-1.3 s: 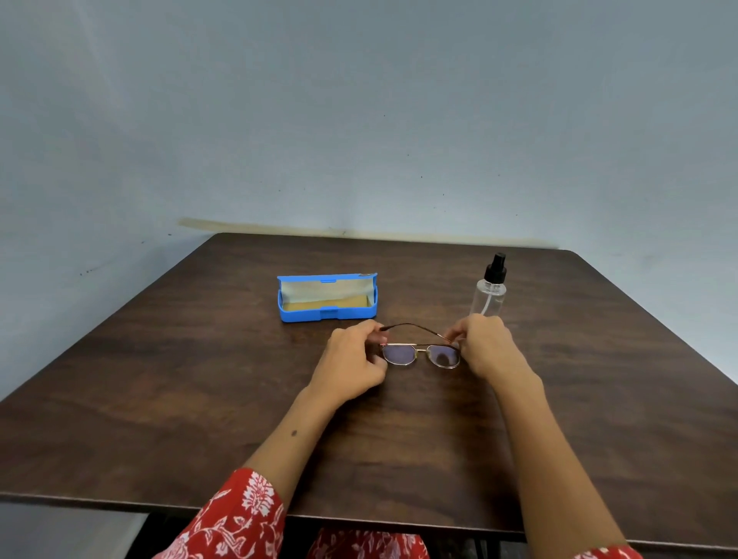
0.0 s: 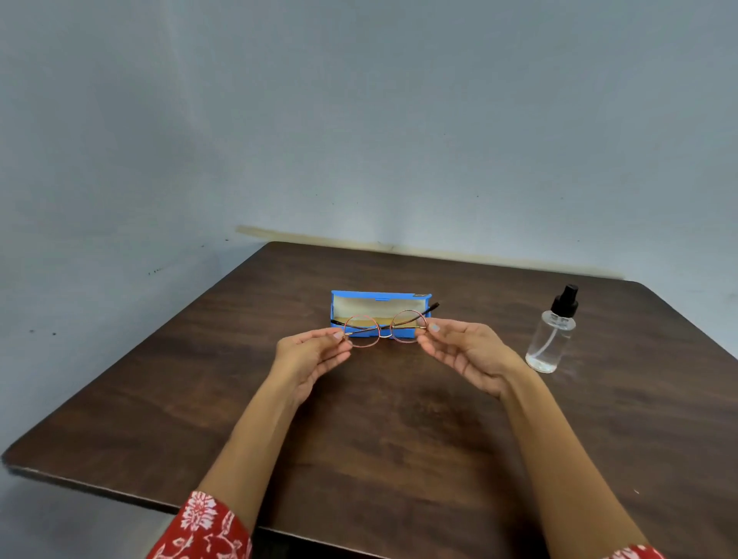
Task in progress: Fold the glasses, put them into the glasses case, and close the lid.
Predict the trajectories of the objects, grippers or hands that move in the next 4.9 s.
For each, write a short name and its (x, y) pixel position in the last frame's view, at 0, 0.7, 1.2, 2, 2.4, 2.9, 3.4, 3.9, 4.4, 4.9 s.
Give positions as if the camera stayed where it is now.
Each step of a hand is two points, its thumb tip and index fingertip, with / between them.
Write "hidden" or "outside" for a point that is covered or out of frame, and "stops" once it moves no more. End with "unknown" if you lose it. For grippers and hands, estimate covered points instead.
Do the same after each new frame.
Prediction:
thin metal-framed glasses: (385, 328) (385, 315) (379, 316) (431, 332) (431, 332) (431, 332) hidden hidden hidden hidden
blue glasses case: (381, 315) (381, 315) (381, 315) (388, 318) (428, 326) (436, 329) stops
left hand: (341, 338)/(344, 335) (347, 315)/(342, 311) (340, 314)/(336, 309) (349, 284)/(340, 287) (387, 288)/(378, 292) (404, 295)/(387, 298) (411, 316)/(388, 304) (414, 322)/(389, 304) (412, 320)/(388, 302) (420, 328)/(388, 302)
right hand: (429, 330)/(419, 323) (421, 316)/(423, 313) (415, 316)/(414, 317) (426, 286)/(434, 288) (470, 296)/(475, 300) (474, 304)/(482, 312) (458, 319)/(486, 310) (452, 328)/(479, 314) (493, 304)/(550, 287) (528, 338)/(564, 335)

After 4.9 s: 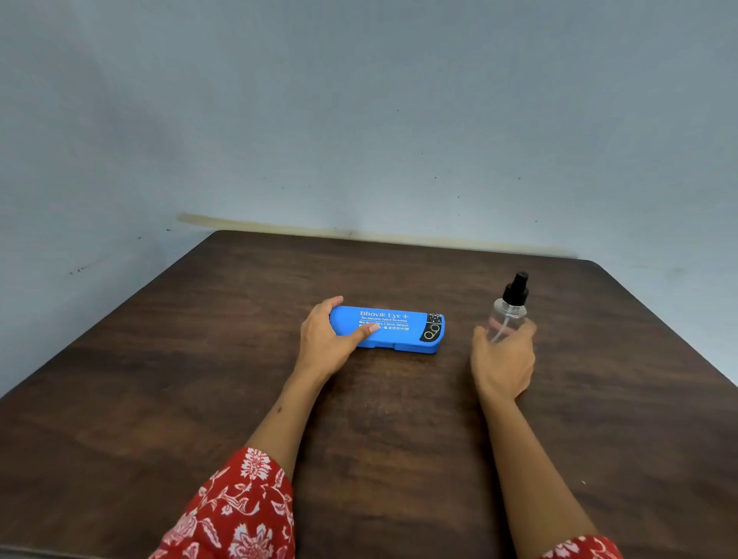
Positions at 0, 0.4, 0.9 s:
clear spray bottle with black nozzle: (506, 318) (483, 315) (478, 313)
right hand: (482, 327)/(518, 322) (461, 329)/(491, 315) (459, 325)/(523, 300)

